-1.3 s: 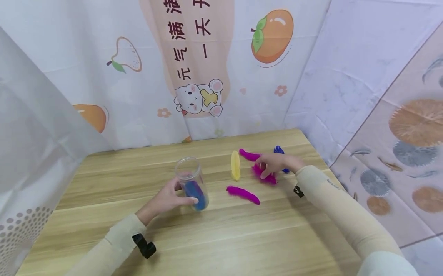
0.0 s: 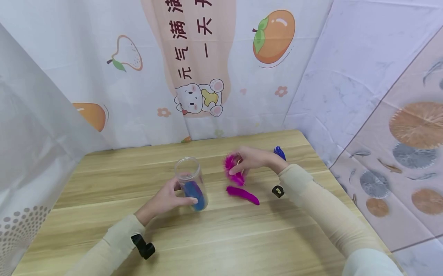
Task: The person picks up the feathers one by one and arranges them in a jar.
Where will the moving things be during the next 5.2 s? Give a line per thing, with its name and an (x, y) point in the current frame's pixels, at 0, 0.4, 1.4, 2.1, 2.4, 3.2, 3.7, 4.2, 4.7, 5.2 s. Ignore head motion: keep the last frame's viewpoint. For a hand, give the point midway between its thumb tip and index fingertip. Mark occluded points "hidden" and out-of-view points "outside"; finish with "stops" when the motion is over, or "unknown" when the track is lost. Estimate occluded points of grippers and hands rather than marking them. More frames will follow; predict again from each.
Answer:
fluffy magenta feather: (233, 170) (228, 168) (226, 166) (220, 166) (217, 166) (209, 160) (202, 156) (192, 153) (185, 153) (183, 152)
right hand: (227, 173) (223, 171) (220, 168) (215, 170) (211, 169) (202, 163) (195, 157) (184, 154) (177, 154) (174, 154)

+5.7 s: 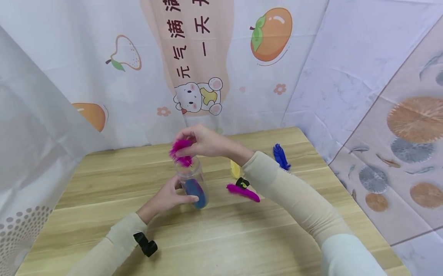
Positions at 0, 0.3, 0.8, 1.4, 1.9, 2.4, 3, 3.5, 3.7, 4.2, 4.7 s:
fluffy magenta feather: (182, 152) (183, 154) (197, 193) stops
right hand: (172, 154) (173, 154) (173, 148) (192, 146) (218, 173) (228, 191) (236, 195) stops

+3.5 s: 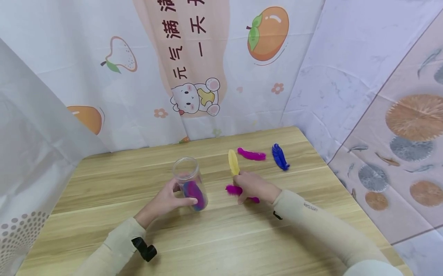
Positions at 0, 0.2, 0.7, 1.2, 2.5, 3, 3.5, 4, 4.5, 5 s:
smooth magenta feather: (241, 192) (242, 192) (241, 192) (241, 192) (241, 190) (241, 190) (236, 188) (222, 177) (215, 173) (211, 163)
right hand: (236, 198) (236, 198) (236, 197) (235, 195) (239, 194) (241, 193) (233, 190) (218, 180) (211, 176) (206, 166)

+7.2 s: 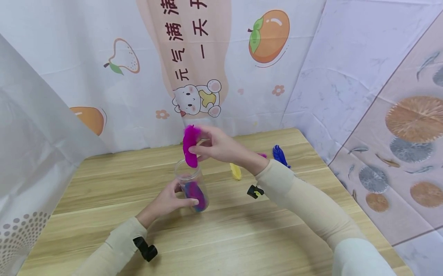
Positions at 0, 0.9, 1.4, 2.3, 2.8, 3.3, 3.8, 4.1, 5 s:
smooth magenta feather: (190, 146) (184, 152) (195, 194) stops
right hand: (184, 145) (178, 152) (181, 155) (204, 138) (220, 139) (229, 146) (231, 151) (231, 158) (231, 160)

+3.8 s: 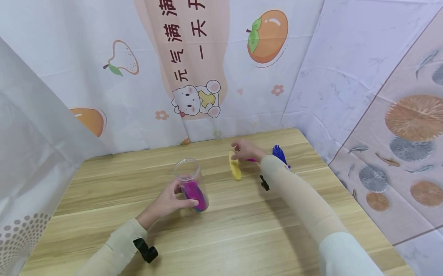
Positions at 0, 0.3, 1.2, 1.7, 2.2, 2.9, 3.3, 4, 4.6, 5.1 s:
yellow feather: (235, 166) (235, 166) (235, 166) (234, 166) (235, 165) (237, 163) (237, 163) (232, 163) (229, 162) (226, 161)
right hand: (231, 152) (231, 159) (231, 160) (231, 160) (231, 161) (233, 160) (234, 159) (228, 158) (226, 158) (222, 157)

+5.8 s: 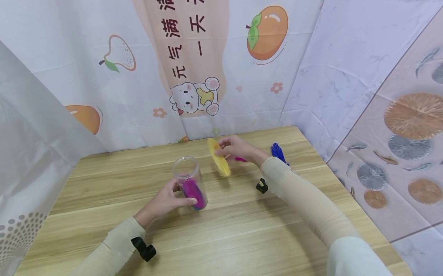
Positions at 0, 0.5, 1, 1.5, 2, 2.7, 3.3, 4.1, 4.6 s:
yellow feather: (219, 158) (215, 156) (212, 155) (207, 153) (204, 151) (198, 147) (189, 146) (183, 146) (181, 153)
right hand: (213, 153) (210, 151) (204, 149) (199, 145) (196, 144) (190, 140) (182, 138) (177, 141) (173, 149)

